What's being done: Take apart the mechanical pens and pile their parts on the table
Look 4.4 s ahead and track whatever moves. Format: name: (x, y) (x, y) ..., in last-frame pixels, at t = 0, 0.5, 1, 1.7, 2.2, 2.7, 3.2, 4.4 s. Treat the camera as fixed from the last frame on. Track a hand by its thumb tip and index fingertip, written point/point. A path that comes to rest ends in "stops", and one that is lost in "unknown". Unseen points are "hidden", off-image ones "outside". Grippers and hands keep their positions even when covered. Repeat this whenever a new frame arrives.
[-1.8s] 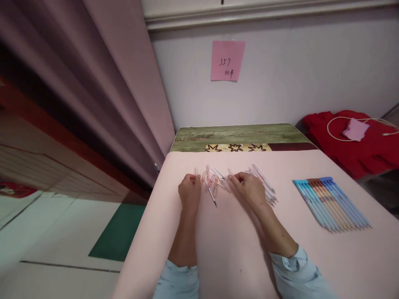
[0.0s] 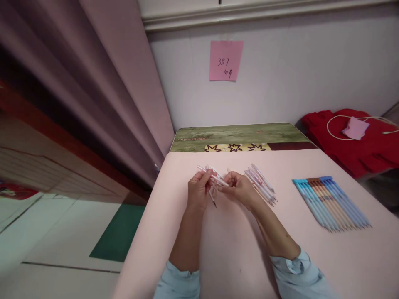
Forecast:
pale pink pen: (216, 177) (214, 176) (215, 175) (216, 176) (197, 172) (200, 177) (198, 178) hidden
left hand: (212, 170)/(214, 173) (210, 169)/(212, 171) (212, 169)/(213, 170) (213, 169)/(214, 170) (203, 173)/(200, 174) (203, 176)/(201, 177) (201, 176)/(199, 175) (203, 174)/(203, 174)
right hand: (218, 187)/(224, 184) (221, 179)/(223, 185) (221, 179)/(226, 184) (225, 173)/(226, 187) (235, 175)/(239, 180) (230, 180)/(236, 184) (224, 184)/(236, 179) (240, 178)/(242, 180)

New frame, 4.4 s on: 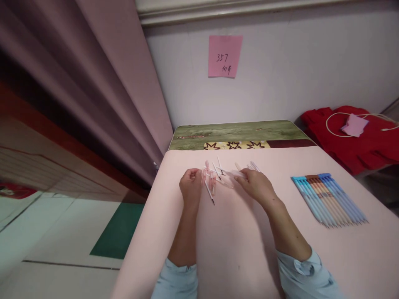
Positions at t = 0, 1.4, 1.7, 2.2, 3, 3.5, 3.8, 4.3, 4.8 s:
pale lavender pen: hidden hidden hidden (260, 182) (226, 177) (214, 174) (212, 174) (212, 171) (210, 171)
left hand: (202, 172)/(201, 172) (213, 180)/(216, 176) (212, 179)/(215, 176) (203, 171)/(204, 170) (223, 171)/(223, 166) (213, 170)/(212, 169) (210, 169)/(209, 171) stops
right hand: (238, 176)/(240, 177) (236, 187)/(237, 187) (242, 187)/(241, 187) (259, 184)/(266, 183) (230, 178)/(230, 184) (220, 178)/(220, 189) (219, 176)/(220, 184) (222, 171)/(222, 185) (219, 175)/(223, 183)

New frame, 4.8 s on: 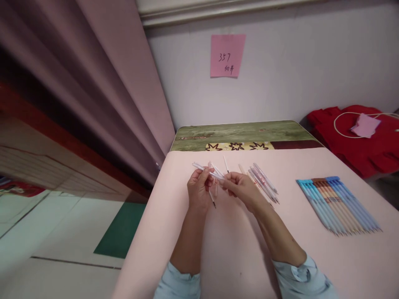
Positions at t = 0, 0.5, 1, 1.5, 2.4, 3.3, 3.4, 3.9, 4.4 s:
pale lavender pen: (211, 173) (211, 175) (193, 170) (196, 174) (201, 173) hidden hidden hidden hidden
cream white pen: hidden hidden hidden hidden (261, 182) (224, 176) (221, 178) (214, 177) (213, 175)
white pen refill: hidden hidden (232, 172) (234, 168) (238, 166) stops
left hand: (209, 168)/(210, 171) (206, 169)/(206, 173) (197, 175)/(195, 178) (198, 179)/(197, 182) (201, 176)/(199, 178) (221, 174)/(223, 170) (218, 172)/(221, 168) (213, 172)/(214, 172) (210, 170)/(211, 170)
right hand: (220, 178)/(224, 185) (221, 180)/(226, 183) (237, 175)/(241, 178) (241, 170)/(246, 176) (260, 183)/(264, 184) (225, 178)/(227, 185) (222, 181)/(224, 189) (219, 184)/(216, 192) (220, 179)/(222, 189)

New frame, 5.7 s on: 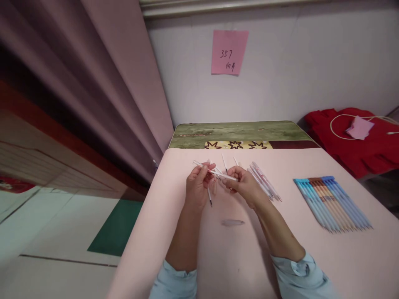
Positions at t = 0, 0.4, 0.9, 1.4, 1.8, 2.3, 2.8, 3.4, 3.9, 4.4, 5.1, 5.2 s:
cream white pen: (214, 172) (190, 165) (194, 174) (194, 174) hidden hidden hidden hidden hidden hidden hidden hidden
pale blue-white pen: hidden hidden hidden hidden (260, 173) (240, 168) (211, 171) stops
left hand: (209, 166)/(209, 165) (197, 168)/(197, 170) (197, 173)/(195, 180) (194, 174)/(192, 174) (193, 173)/(192, 172) (211, 169)/(212, 167) (210, 166)/(211, 164) (209, 167)/(208, 167) (211, 168)/(210, 167) (211, 166)/(209, 168) (206, 165)/(205, 168) (205, 165)/(203, 168)
right hand: (221, 179)/(228, 177) (235, 172)/(240, 179) (236, 175)/(238, 175) (226, 189)/(228, 188) (262, 184)/(264, 183) (241, 171)/(242, 175) (221, 173)/(217, 187) (219, 174)/(216, 182) (221, 171)/(219, 185) (217, 176)/(222, 181) (218, 178)/(225, 179) (222, 175)/(229, 178)

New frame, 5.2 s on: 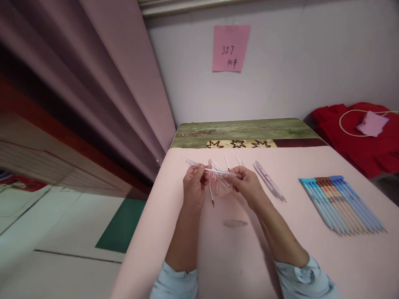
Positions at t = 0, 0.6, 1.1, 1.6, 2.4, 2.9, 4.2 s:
pale blue-white pen: (211, 170) (200, 170) (202, 169) (204, 179) hidden hidden hidden
light pink pen: hidden hidden hidden hidden (230, 174) (216, 173) (212, 173)
left hand: (205, 165)/(204, 168) (204, 168)/(200, 172) (206, 168)/(203, 171) (210, 182)/(202, 190) (224, 173)/(225, 171) (217, 168)/(219, 170) (208, 165)/(209, 166)
right hand: (222, 176)/(230, 179) (239, 174)/(239, 176) (222, 181)/(224, 185) (254, 170)/(255, 172) (233, 170)/(231, 178) (222, 185)/(220, 190) (216, 181)/(223, 183)

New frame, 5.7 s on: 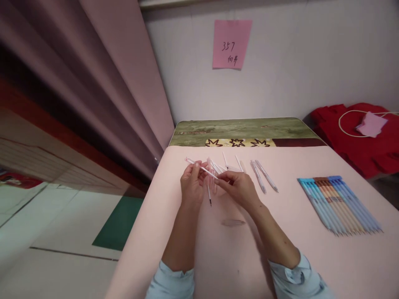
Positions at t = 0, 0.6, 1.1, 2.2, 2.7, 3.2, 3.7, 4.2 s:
light pink pen: (201, 167) (185, 171) (189, 174) hidden hidden hidden hidden hidden
white pen: (258, 177) (258, 177) (261, 173) (217, 174) (210, 170) (211, 169) stops
left hand: (200, 162)/(200, 163) (190, 175)/(187, 180) (190, 172)/(186, 178) (213, 166)/(214, 165) (209, 165)/(208, 164) (209, 163)/(208, 163) stops
right hand: (217, 179)/(219, 182) (221, 181)/(223, 185) (258, 170)/(260, 175) (222, 175)/(218, 188) (221, 171)/(220, 183) (219, 174)/(222, 181) (219, 178)/(226, 174) (221, 175)/(225, 174)

